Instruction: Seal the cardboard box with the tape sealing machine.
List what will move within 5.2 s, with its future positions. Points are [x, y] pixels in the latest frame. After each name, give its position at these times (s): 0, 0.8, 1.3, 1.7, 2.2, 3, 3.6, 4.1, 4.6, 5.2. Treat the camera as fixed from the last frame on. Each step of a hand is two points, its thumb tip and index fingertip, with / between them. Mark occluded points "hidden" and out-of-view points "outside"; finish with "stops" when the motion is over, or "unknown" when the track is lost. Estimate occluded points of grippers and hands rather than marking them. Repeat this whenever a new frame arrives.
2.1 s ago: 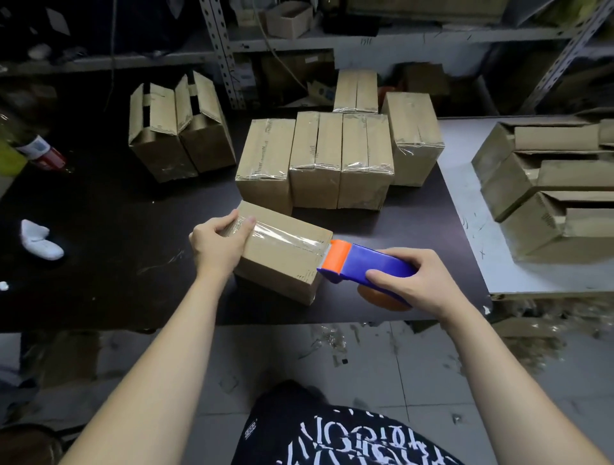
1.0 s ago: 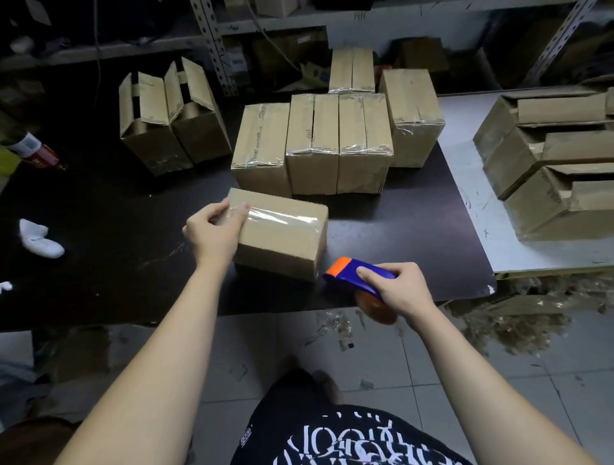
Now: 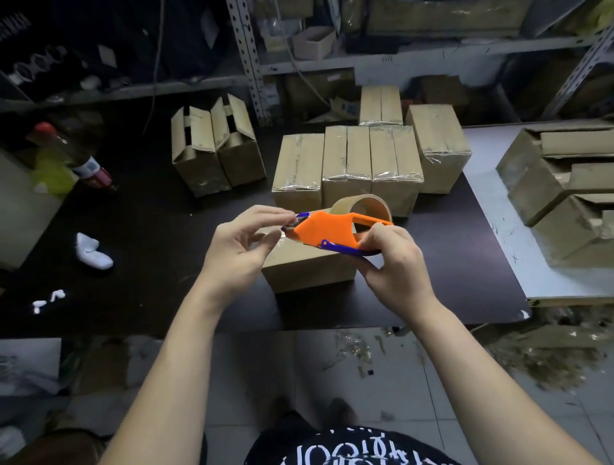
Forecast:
orange and blue tape dispenser: [338, 228] [309, 253] [307, 249] [344, 241] [361, 226] [346, 201] [394, 223] [389, 263] [376, 264] [376, 264]
taped cardboard box: [307, 260] [307, 260] [307, 260] [307, 260] [307, 260] [307, 260] [307, 260] [307, 260] [284, 241] [286, 241]
left hand: [278, 235]/[292, 218] [248, 240]/[245, 238] [244, 227]/[243, 224] [209, 189]/[208, 188] [246, 207]/[246, 205] [272, 221]/[269, 221] [260, 194]/[254, 197] [245, 203]/[238, 208] [227, 211]/[219, 217] [212, 215]/[201, 225]
right hand: [351, 261]/[364, 248] [292, 272]/[309, 251] [283, 262]/[315, 260] [314, 252]/[347, 256] [332, 233]/[363, 242] [322, 203]/[353, 213] [376, 231]/[390, 236] [354, 248]/[358, 250] [302, 225]/[330, 213] [242, 249]/[244, 252]

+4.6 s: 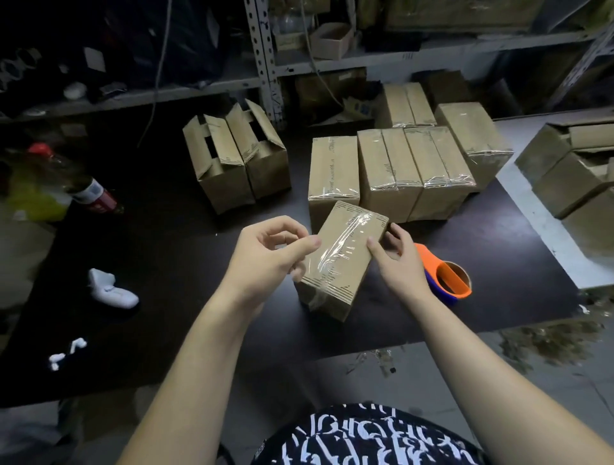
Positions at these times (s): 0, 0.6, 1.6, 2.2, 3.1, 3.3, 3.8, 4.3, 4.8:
taped cardboard box: [341, 259] [342, 258] [342, 258] [342, 258] [342, 258] [342, 258] [342, 258] [358, 251] [361, 246]
left hand: [318, 240]/[309, 249] [295, 246]/[286, 258] [290, 259]/[287, 274] [294, 262]/[290, 279] [301, 282]/[308, 278] [290, 273]/[292, 263] [308, 291]/[314, 283] [327, 286]/[331, 281] [332, 284]/[334, 277]
right hand: [367, 242]/[387, 225] [329, 280]/[327, 282] [351, 281]/[353, 290] [352, 284]/[357, 298] [368, 283]/[368, 287] [375, 293]/[373, 283] [367, 311]/[366, 297] [393, 292]/[389, 285] [393, 288]/[393, 278]

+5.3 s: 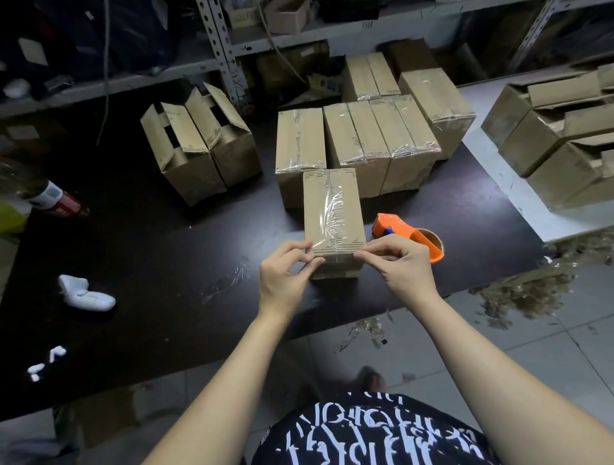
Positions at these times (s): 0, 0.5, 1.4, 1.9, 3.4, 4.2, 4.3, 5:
orange and blue tape dispenser: [409, 236] [409, 236] [409, 236] [409, 236] [414, 231] [426, 229] [423, 231] [423, 233]
taped cardboard box: [334, 222] [335, 222] [340, 224] [330, 225] [344, 234] [344, 243] stops
left hand: [314, 256]/[308, 262] [313, 264]/[308, 247] [345, 264]/[344, 261] [293, 207]/[275, 201] [355, 245]/[320, 256] [424, 204]/[427, 214] [420, 199]/[422, 213] [396, 161]/[394, 169]
right hand: [360, 255]/[363, 249] [367, 259]/[370, 249] [393, 239]/[394, 239] [351, 274]/[378, 234] [417, 249]/[427, 245] [435, 261]/[443, 244] [434, 262]/[437, 243] [424, 254]/[428, 247]

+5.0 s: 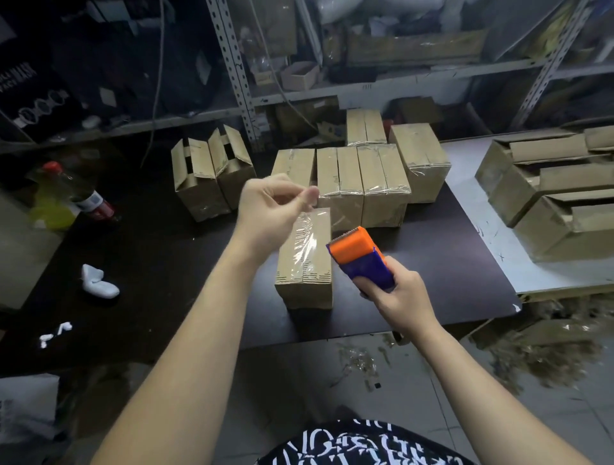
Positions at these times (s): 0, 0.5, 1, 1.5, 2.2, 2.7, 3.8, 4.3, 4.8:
orange and blue tape dispenser: [362, 259] [343, 258] [341, 257] [343, 234] [371, 272] [380, 274] stops
left hand: [319, 192]/[320, 199] [297, 178]/[296, 185] [297, 172]/[294, 177] [332, 210]/[320, 218] [309, 199]/[308, 208] [282, 208]/[285, 222] [265, 265]/[259, 289] [270, 270]/[265, 291] [274, 276]/[272, 274]
right hand: [355, 276]/[365, 271] [338, 275]/[350, 268] [333, 271]/[345, 272] [334, 238]/[343, 259] [359, 283]/[375, 283] [305, 238]/[283, 238] [323, 268]/[324, 282] [324, 269]/[324, 279] [323, 277]/[331, 277]

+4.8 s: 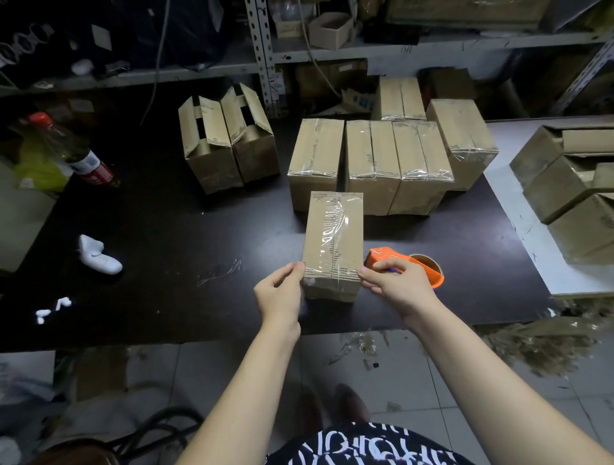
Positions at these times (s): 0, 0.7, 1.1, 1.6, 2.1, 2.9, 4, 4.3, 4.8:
taped cardboard box: [334, 244] [334, 244] [334, 244] [334, 244] [332, 248] [329, 247] [325, 237] [313, 239] [288, 208]
taped cardboard box: [317, 158] [317, 158] [317, 158] [317, 158] [317, 158] [317, 158] [317, 158] [317, 158] [312, 142]
left hand: [301, 266]/[298, 262] [288, 270]/[294, 259] [293, 280]/[299, 266] [298, 280]/[301, 278] [298, 278]/[298, 283] [317, 277]/[295, 285] [296, 273]/[294, 255] [285, 271]/[285, 260] [268, 242]/[269, 236]
right hand: [357, 271]/[365, 271] [361, 279]/[365, 272] [365, 288]/[362, 274] [362, 292]/[353, 282] [358, 287]/[355, 282] [346, 282]/[359, 287] [357, 270]/[361, 259] [343, 265]/[345, 256] [309, 234]/[313, 226]

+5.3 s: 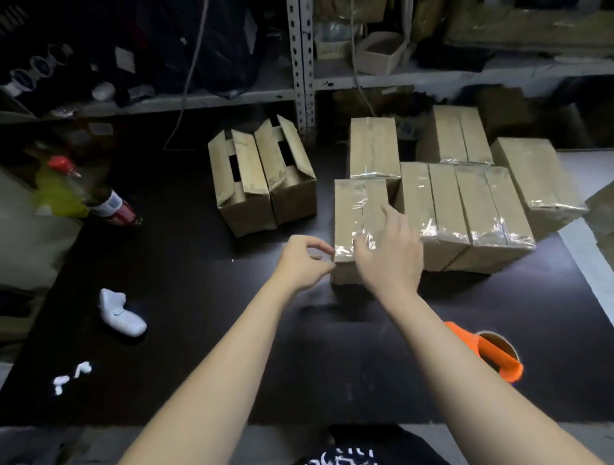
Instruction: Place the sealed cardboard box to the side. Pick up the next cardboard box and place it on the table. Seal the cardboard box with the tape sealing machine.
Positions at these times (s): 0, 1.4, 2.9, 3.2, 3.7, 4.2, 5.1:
orange and blue tape dispenser: [487, 352] [487, 352] [487, 352] [487, 352] [487, 352] [481, 349] [464, 342]
taped cardboard box: [360, 228] [357, 244] stops
cardboard box with loose flaps: [286, 171] [293, 117] [440, 381] [411, 421] [409, 391] [410, 390] [441, 433]
left hand: [332, 263]/[335, 251] [294, 156]/[262, 122] [382, 388]/[374, 368] [365, 367]/[340, 333] [363, 373]/[348, 343] [360, 367]/[347, 331] [481, 336]/[482, 322]
right hand: [361, 235]/[385, 208] [312, 141]/[331, 121] [466, 436]/[492, 340] [454, 454]/[439, 363] [468, 376]/[468, 342] [466, 369]/[479, 370] [465, 408]/[497, 366]

